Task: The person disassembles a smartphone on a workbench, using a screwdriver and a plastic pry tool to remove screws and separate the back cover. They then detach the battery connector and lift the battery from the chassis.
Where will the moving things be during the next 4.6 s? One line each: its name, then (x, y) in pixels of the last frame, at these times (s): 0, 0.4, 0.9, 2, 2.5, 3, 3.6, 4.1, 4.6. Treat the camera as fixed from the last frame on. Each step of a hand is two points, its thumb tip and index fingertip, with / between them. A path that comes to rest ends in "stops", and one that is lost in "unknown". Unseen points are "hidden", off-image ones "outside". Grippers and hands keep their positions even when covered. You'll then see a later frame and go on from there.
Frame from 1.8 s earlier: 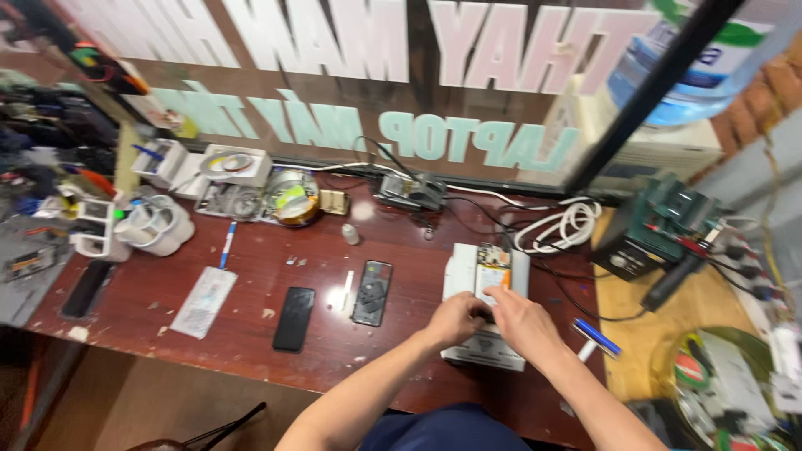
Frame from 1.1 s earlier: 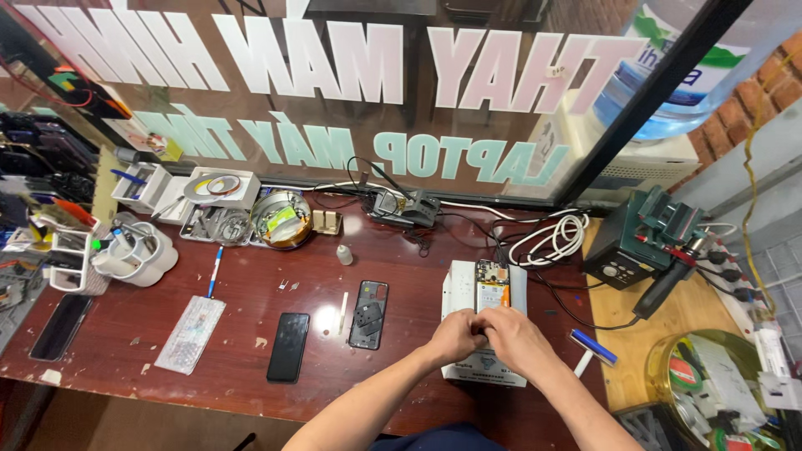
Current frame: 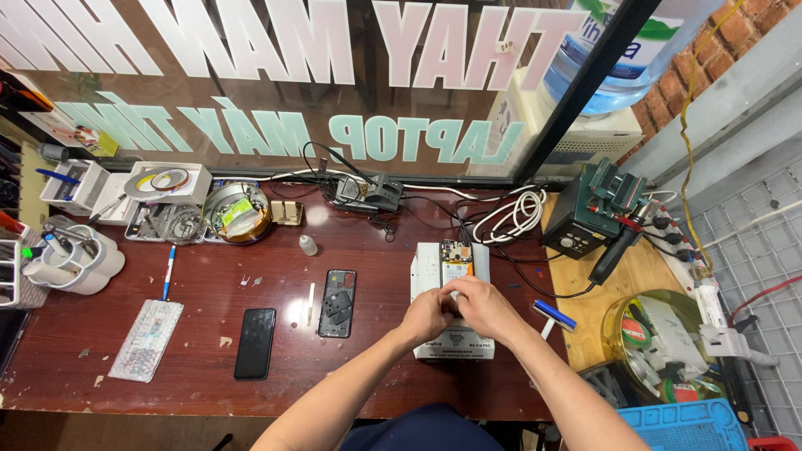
small precision screwdriver: hidden hidden (500, 295) (487, 299) (473, 305) hidden hidden hidden hidden
left hand: (449, 317)/(453, 313) (455, 315)/(454, 312) (449, 315)/(452, 309) (434, 298)/(442, 291) (445, 315)/(446, 304) stops
right hand: (461, 298)/(446, 291) (473, 300)/(460, 289) (498, 294)/(490, 284) (479, 301)/(474, 288) (468, 304)/(462, 291) (445, 294)/(449, 285) (445, 289)/(449, 284) (444, 300)/(437, 287) (444, 297)/(432, 294)

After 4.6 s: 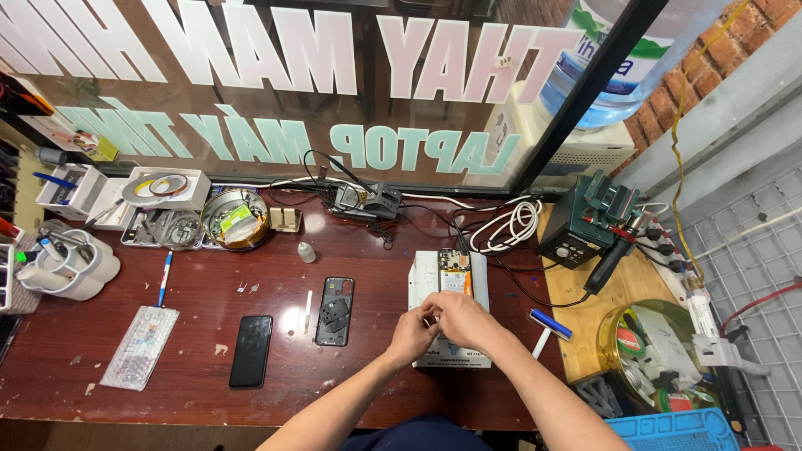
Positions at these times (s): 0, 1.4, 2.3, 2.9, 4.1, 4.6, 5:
small precision screwdriver: hidden (493, 309) (516, 306) (523, 319) hidden hidden hidden
flat white plastic pry tool: (307, 311) (307, 311) (307, 311) (307, 311) (329, 294) (298, 304) (410, 317)
left hand: (439, 325)/(442, 314) (443, 324)/(437, 323) (440, 328)/(443, 321) (420, 278)/(419, 263) (322, 308)/(321, 307) (297, 313)/(293, 310) (401, 330)/(399, 330)
right hand: (441, 308)/(429, 305) (489, 303)/(481, 294) (520, 298)/(514, 290) (540, 315)/(535, 315) (536, 289)/(538, 286) (429, 325)/(430, 316) (415, 335)/(409, 317)

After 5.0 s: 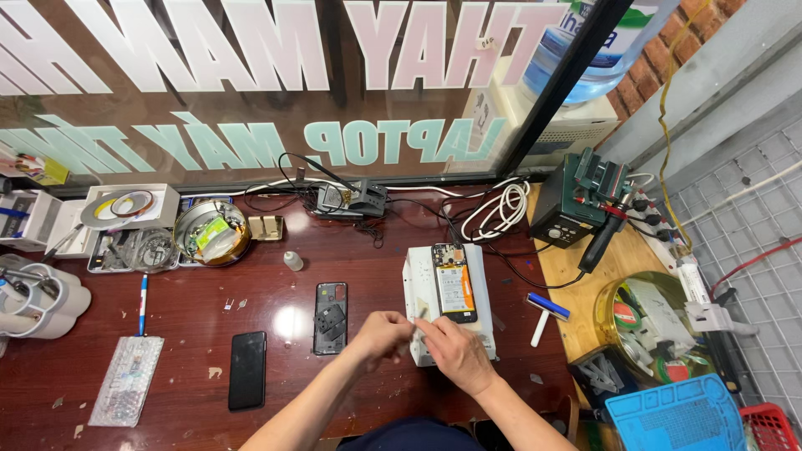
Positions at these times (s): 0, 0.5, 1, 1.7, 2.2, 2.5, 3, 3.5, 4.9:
flat white plastic pry tool: (420, 319) (500, 306) (508, 292) (496, 288) (504, 288) (501, 292) (498, 294) (511, 289) (504, 303)
small black phone speaker module: (460, 317) (460, 317) (460, 317) (460, 317) (460, 317) (479, 314) (454, 302) (363, 347) (376, 353)
left hand: (411, 332)/(409, 333) (475, 309)/(476, 303) (470, 325)/(465, 310) (470, 323)/(468, 310) (468, 321)/(469, 309) (472, 323)/(471, 308) (458, 301)/(452, 296) (368, 356)/(364, 343) (463, 320)/(462, 309)
right hand: (427, 337)/(420, 320) (501, 300)/(500, 296) (493, 298)/(489, 297) (482, 289)/(481, 292) (493, 288)/(490, 288) (492, 294)/(488, 294) (491, 291)/(488, 293) (500, 290)/(498, 289) (491, 299)/(494, 304)

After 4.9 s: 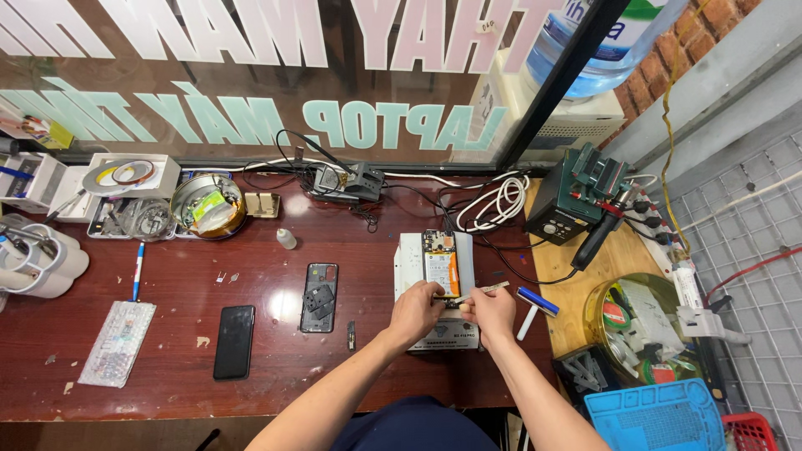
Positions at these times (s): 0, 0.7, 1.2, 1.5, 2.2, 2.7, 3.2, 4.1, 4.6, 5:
flat white plastic pry tool: (484, 292) (480, 293) (486, 289) (483, 276) (480, 281) (479, 287) (491, 285) (460, 245) (448, 232) (455, 233)
left hand: (441, 305)/(441, 295) (440, 304)/(441, 294) (442, 306)/(441, 294) (443, 303)/(444, 294) (446, 300)/(444, 302) (445, 295)/(448, 294) (446, 305)/(447, 302) (451, 313)/(444, 292) (429, 261)/(423, 241) (430, 254)/(429, 244)
right hand: (473, 287)/(475, 292) (472, 288)/(472, 292) (479, 281)/(479, 286) (474, 279)/(475, 282) (470, 283)/(473, 288) (469, 286)/(472, 292) (484, 282)/(486, 286) (459, 250)/(454, 239) (445, 243)/(448, 227) (447, 242)/(442, 240)

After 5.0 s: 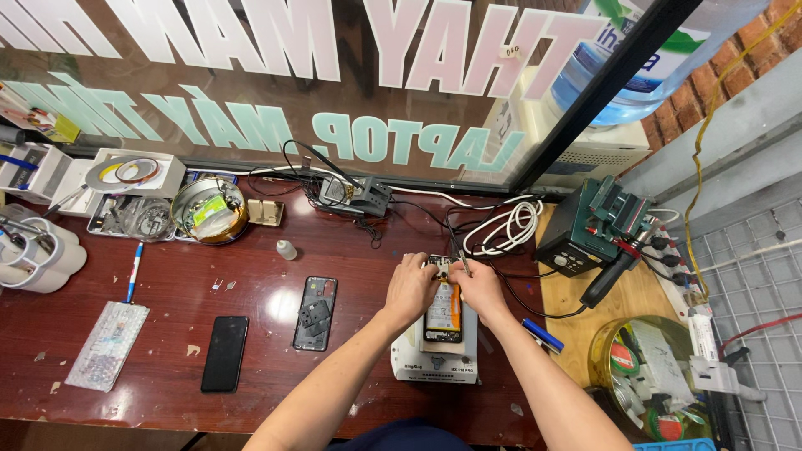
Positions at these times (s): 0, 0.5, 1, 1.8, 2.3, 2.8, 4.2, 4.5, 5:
flat white plastic pry tool: (464, 262) (464, 262) (464, 262) (452, 267) (475, 264) (459, 288) hidden hidden hidden
left hand: (436, 283)/(435, 272) (427, 274)/(434, 261) (436, 285)/(443, 273) (435, 278)/(435, 273) (432, 278)/(429, 266) (438, 307)/(439, 313) (433, 336)/(432, 308) stops
right hand: (455, 271)/(450, 268) (459, 272)/(453, 258) (455, 274)/(448, 263) (450, 278)/(448, 262) (468, 272)/(461, 265) (446, 297)/(442, 298) (461, 316)/(465, 316) (458, 313)/(461, 310) (492, 303)/(485, 303)

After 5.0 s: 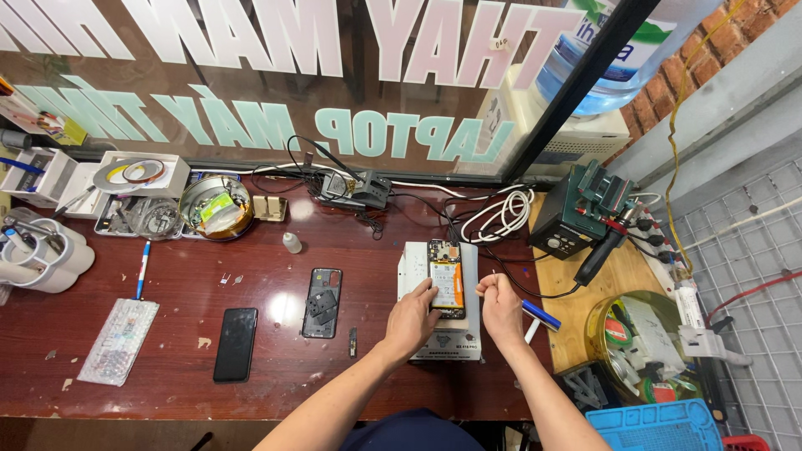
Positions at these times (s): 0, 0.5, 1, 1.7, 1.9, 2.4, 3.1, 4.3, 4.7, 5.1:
right hand: (491, 281)/(484, 281) (455, 294)/(461, 290) (452, 300)/(464, 299) (457, 296)/(467, 294) (458, 294)/(465, 291) (459, 291)/(461, 289) (453, 295)/(463, 292) (466, 294)/(467, 291) (458, 284)/(466, 286) (462, 282)/(469, 287)

